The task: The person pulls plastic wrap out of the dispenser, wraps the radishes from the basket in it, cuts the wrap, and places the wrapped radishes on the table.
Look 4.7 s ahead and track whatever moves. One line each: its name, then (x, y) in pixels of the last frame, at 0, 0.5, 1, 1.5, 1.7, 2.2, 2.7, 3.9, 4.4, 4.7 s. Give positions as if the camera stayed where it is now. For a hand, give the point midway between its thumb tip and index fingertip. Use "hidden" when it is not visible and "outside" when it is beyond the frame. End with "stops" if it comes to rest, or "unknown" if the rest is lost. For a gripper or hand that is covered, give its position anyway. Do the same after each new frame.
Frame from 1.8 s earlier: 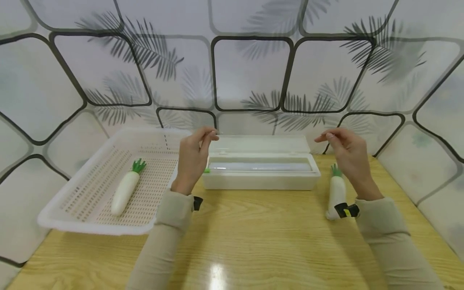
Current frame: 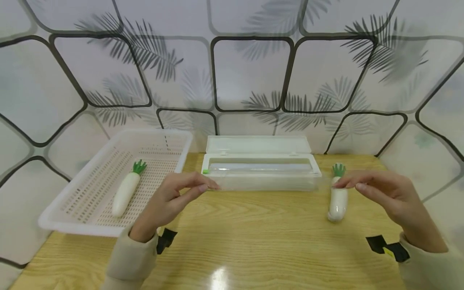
clear plastic wrap sheet: (270, 180) (269, 209) (266, 218) (264, 221) (263, 221) stops
left hand: (212, 187) (216, 236) (219, 255) (216, 260) (218, 260) (214, 247) (176, 196) (130, 157) (132, 172) (137, 186)
right hand: (350, 182) (338, 227) (315, 251) (311, 254) (307, 254) (309, 250) (310, 253) stops

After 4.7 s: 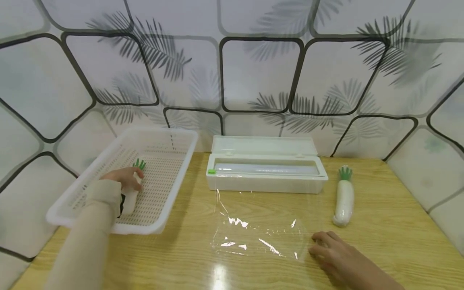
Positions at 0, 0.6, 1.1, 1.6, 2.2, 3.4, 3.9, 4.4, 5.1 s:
white radish with green leaves: (132, 192) (134, 186) (139, 183) (141, 181) (149, 181) (218, 186) (238, 197) (258, 212) (268, 232)
left hand: (142, 184) (143, 176) (153, 172) (158, 169) (173, 165) (229, 182) (247, 197) (266, 214) (281, 236)

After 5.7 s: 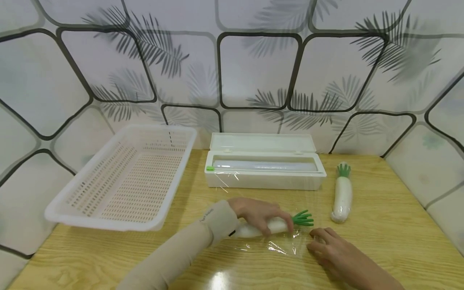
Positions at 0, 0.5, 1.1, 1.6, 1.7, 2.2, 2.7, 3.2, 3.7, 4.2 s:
white radish with green leaves: (268, 226) (270, 229) (268, 226) (268, 227) (269, 228) (280, 230) (282, 231) (278, 227) (271, 224) (272, 222)
left hand: (280, 236) (280, 235) (283, 231) (283, 232) (283, 232) (285, 236) (287, 236) (280, 231) (255, 221) (254, 221)
right hand: (311, 254) (311, 253) (309, 252) (309, 252) (311, 253) (307, 252) (310, 252) (307, 236) stops

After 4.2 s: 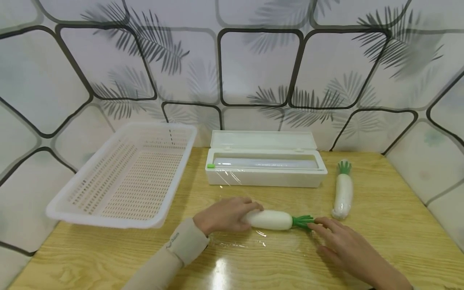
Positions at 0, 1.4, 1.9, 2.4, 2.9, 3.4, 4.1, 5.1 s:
white radish with green leaves: (273, 220) (271, 217) (271, 217) (271, 217) (271, 217) (271, 217) (270, 209) (270, 209)
clear plastic wrap sheet: (266, 236) (268, 209) (269, 208) (270, 206) (271, 204) stops
left hand: (255, 218) (220, 251) (220, 240) (222, 223) (223, 211) (223, 205) (222, 202) (229, 195)
right hand: (311, 234) (326, 255) (328, 249) (325, 227) (326, 214) (324, 208) (318, 208) (308, 199)

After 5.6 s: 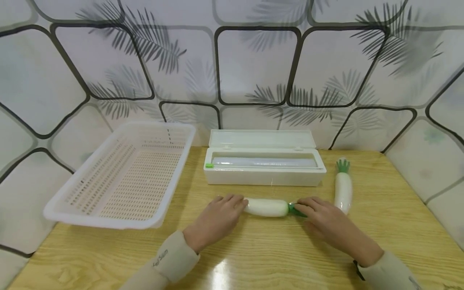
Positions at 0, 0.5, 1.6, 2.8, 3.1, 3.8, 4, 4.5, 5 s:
white radish with green leaves: (270, 208) (268, 205) (267, 198) (266, 188) (264, 188) (265, 190) (265, 192) (261, 192) (261, 192)
clear plastic wrap sheet: (267, 202) (266, 201) (263, 195) (262, 184) (260, 185) (259, 186) (258, 188) (233, 190) (233, 190)
left hand: (243, 206) (241, 201) (238, 194) (227, 194) (227, 192) (217, 190) (211, 175) (211, 170) (212, 171)
right hand: (298, 213) (296, 210) (293, 195) (296, 189) (294, 191) (294, 195) (293, 189) (284, 173) (277, 166)

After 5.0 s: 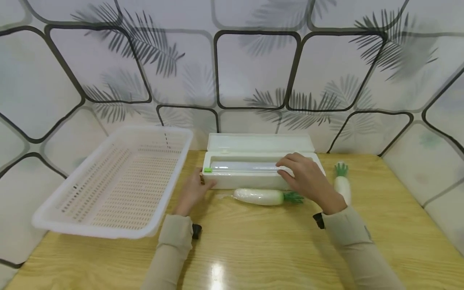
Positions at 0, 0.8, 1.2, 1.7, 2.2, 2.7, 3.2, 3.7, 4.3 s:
right hand: (276, 170) (240, 165) (225, 166) (208, 170) (204, 171) (209, 172) (216, 171) (238, 172) (270, 173)

